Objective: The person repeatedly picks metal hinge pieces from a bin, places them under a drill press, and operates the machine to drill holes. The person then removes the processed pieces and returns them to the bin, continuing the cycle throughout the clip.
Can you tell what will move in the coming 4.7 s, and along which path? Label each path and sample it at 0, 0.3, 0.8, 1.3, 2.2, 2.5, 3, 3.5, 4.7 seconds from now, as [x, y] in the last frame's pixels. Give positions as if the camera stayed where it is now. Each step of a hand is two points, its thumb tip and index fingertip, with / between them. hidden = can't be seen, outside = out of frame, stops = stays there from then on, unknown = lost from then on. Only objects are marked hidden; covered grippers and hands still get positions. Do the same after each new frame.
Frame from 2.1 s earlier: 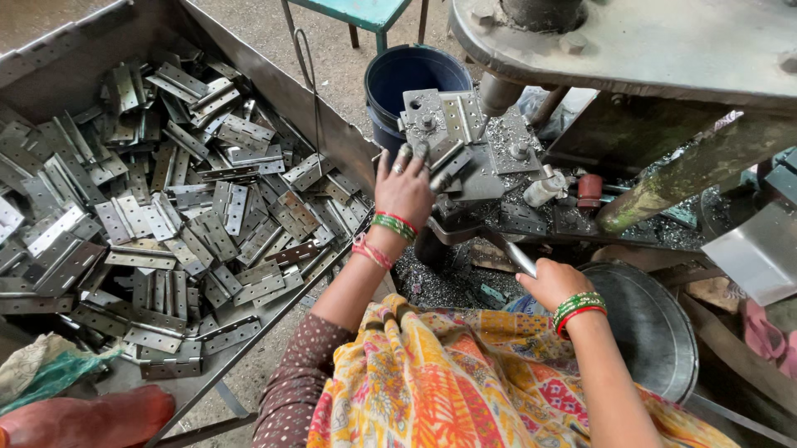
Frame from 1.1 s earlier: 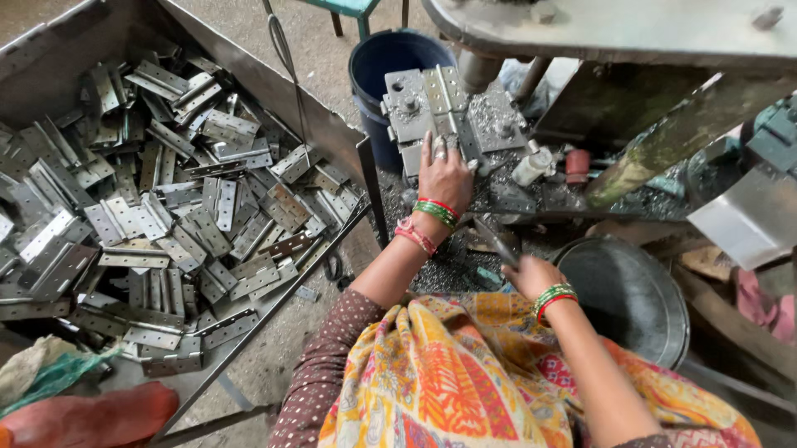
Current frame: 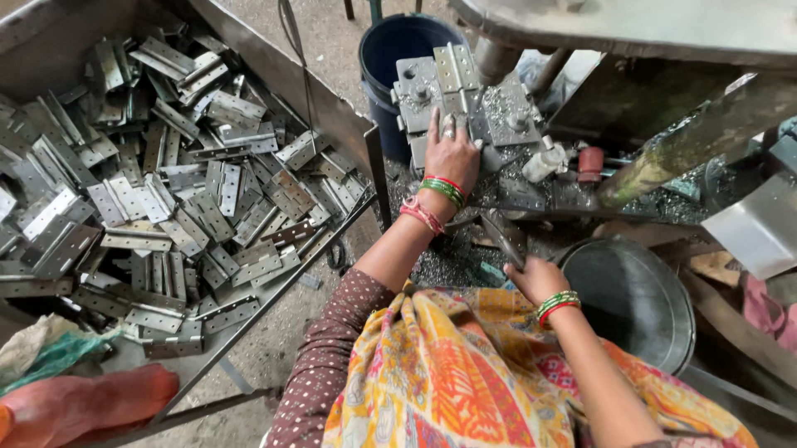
drill press feed lever: [508, 246] [510, 238] [512, 235] [516, 234] [513, 232] [509, 227] [505, 244] [505, 244] [510, 231]
steel hinge: [464, 113] [457, 99] [461, 88] [472, 132] [451, 132] [470, 138] [464, 135] [460, 125] [460, 110]
left hand: [468, 148]/[459, 141] [470, 133]/[456, 131] [472, 129]/[460, 133] [480, 173]/[472, 167] [460, 164]/[437, 139] [480, 171]/[467, 157] [468, 164]/[460, 146] [478, 151]/[462, 136] [470, 149]/[458, 141]
right hand: [504, 270]/[523, 274] [515, 261]/[529, 262] [518, 261]/[534, 262] [521, 259]/[539, 258] [521, 256]/[535, 259] [518, 249]/[534, 249] [511, 266]/[524, 269] [508, 263]/[525, 263] [518, 258]/[532, 260]

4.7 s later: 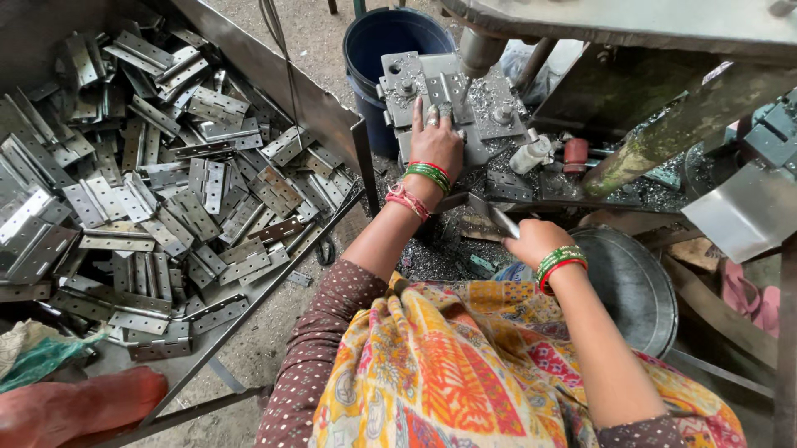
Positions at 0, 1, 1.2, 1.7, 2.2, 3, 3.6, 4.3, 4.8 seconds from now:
drill press feed lever: [499, 219] [501, 220] [507, 211] [507, 210] [509, 213] [503, 225] [496, 214] [496, 236] [499, 229]
steel hinge: [446, 97] [442, 77] [442, 77] [442, 77] [442, 77] [442, 77] [442, 77] [439, 61] [438, 56]
steel hinge: [276, 190] [276, 190] [274, 182] [269, 162] [263, 160] [435, 130] [455, 123] [451, 107] [447, 94]
left hand: [457, 138]/[445, 130] [412, 150]/[409, 126] [308, 171]/[282, 147] [275, 173]/[283, 149] [276, 169]/[282, 168] [444, 162]/[429, 135] [465, 149]/[448, 131] [452, 139]/[446, 128] [453, 125]/[444, 120]
right hand: [508, 245]/[522, 247] [505, 242]/[526, 246] [514, 238]/[540, 240] [514, 236]/[537, 237] [515, 240]/[539, 241] [512, 248]/[527, 248] [510, 240]/[523, 239] [501, 257]/[514, 259] [501, 254]/[517, 256]

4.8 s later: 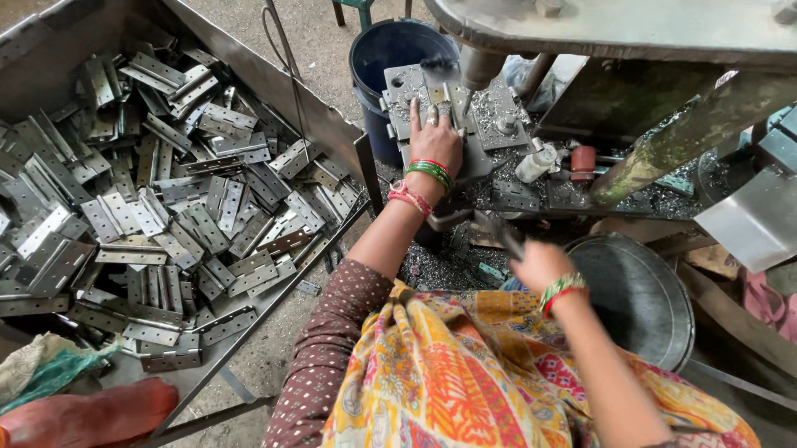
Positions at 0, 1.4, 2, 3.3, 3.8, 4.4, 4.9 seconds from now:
steel hinge: [448, 105] [472, 158] [464, 156] [451, 129] [447, 110] [451, 90] [447, 92]
left hand: [455, 135]/[447, 130] [482, 177]/[482, 169] [477, 185]/[451, 160] [464, 150]/[450, 133] [458, 135]/[447, 116] [462, 133]/[454, 131] [380, 193]/[371, 173]
right hand: [508, 263]/[524, 264] [515, 259]/[531, 260] [517, 260]/[528, 262] [515, 258]/[527, 259] [517, 256]/[532, 257] [520, 257]/[535, 255] [525, 256]/[549, 257]

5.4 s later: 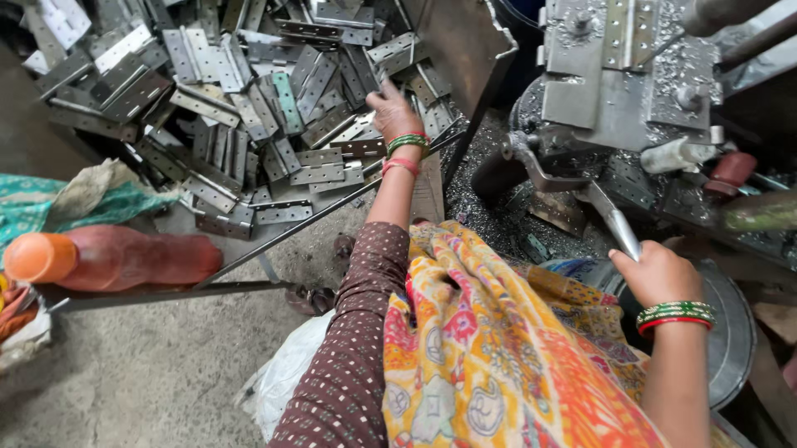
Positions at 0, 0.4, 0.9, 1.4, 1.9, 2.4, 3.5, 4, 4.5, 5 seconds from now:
drill press feed lever: [616, 224] [607, 233] [610, 234] [601, 237] [601, 225] [599, 231] [601, 225] [596, 235] [597, 241] [610, 238]
steel hinge: [629, 34] [629, 34] [629, 34] [630, 31] [629, 11] [620, 10] hidden hidden hidden hidden
steel hinge: hidden [424, 77] [631, 126] [633, 104] [631, 81] [623, 65] [627, 72] [631, 61] [639, 46] [663, 179]
left hand: [396, 106]/[380, 82] [424, 102]/[412, 85] [609, 170]/[588, 121] [604, 144]/[601, 112] [610, 121]/[593, 114] [596, 107]/[588, 103] [600, 122]/[582, 116] [611, 109]/[591, 104] [619, 97]/[599, 97] [625, 185]/[628, 176]
right hand: [612, 253]/[637, 264] [608, 263]/[622, 272] [609, 267]/[619, 270] [597, 269]/[607, 273] [604, 264]/[612, 269] [602, 267]/[611, 270] [604, 255]/[614, 259] [599, 261]/[609, 266] [596, 267]/[608, 275] [611, 264]/[623, 269]

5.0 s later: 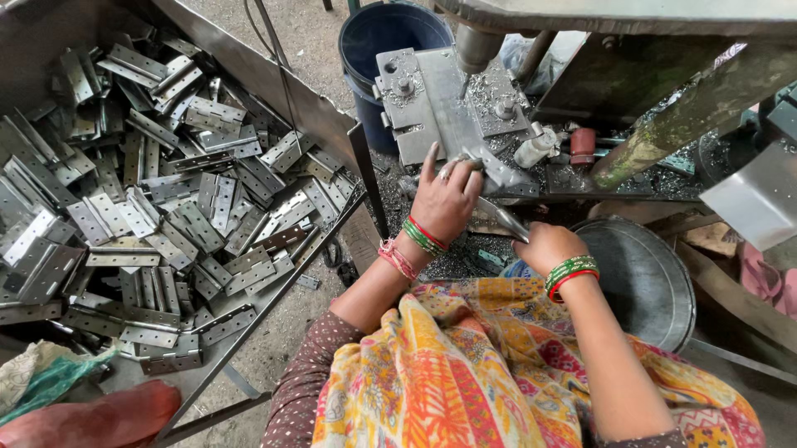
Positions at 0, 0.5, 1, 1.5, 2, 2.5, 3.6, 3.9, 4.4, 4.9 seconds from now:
steel hinge: [483, 168] [441, 120] [451, 117] [451, 124] [449, 105] [441, 96] [447, 78] stops
steel hinge: [283, 240] [283, 240] [283, 240] [283, 240] [283, 240] [283, 240] [283, 240] [290, 227] [297, 163] [430, 134]
left hand: [476, 179]/[475, 172] [461, 142]/[429, 125] [464, 139]/[442, 119] [465, 153]/[445, 135] [460, 132]/[443, 120] [450, 124]/[438, 110] [396, 187]/[385, 162] [286, 237]/[290, 215] [298, 191]/[309, 165] [422, 161]/[405, 128]
right hand: [517, 243]/[531, 243] [517, 244]/[530, 248] [511, 244]/[523, 244] [511, 244]/[522, 244] [512, 241]/[523, 242] [510, 243]/[523, 243] [521, 246]/[541, 251] [523, 245]/[547, 247] [519, 244]/[538, 248] [520, 249]/[533, 247]

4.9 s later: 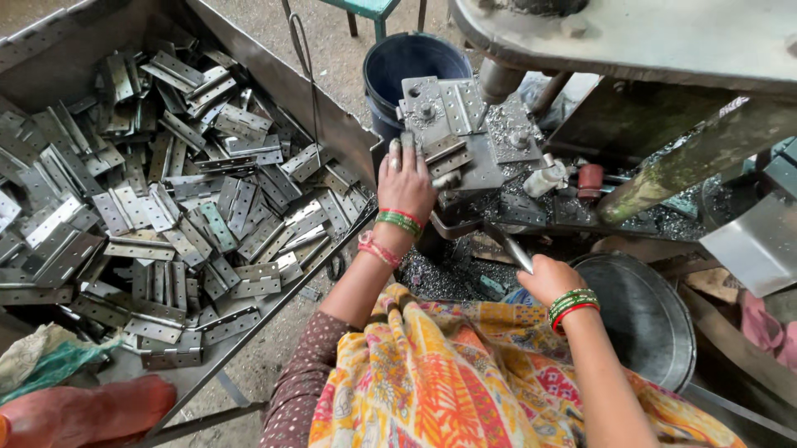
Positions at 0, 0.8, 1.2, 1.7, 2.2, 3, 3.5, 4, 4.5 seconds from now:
steel hinge: [463, 108] [460, 100] [455, 99] [455, 93] [450, 81] hidden hidden hidden hidden
steel hinge: [445, 156] [469, 148] [465, 147] [464, 137] [460, 123] [460, 97] [487, 193] [448, 142] [469, 151]
left hand: [434, 183]/[420, 150] [481, 174]/[463, 154] [467, 177]/[459, 161] [470, 166]/[461, 157] [463, 153]/[456, 152] [462, 142]/[460, 147] [483, 218]/[484, 209] [473, 170]/[458, 151] [475, 179]/[464, 156]

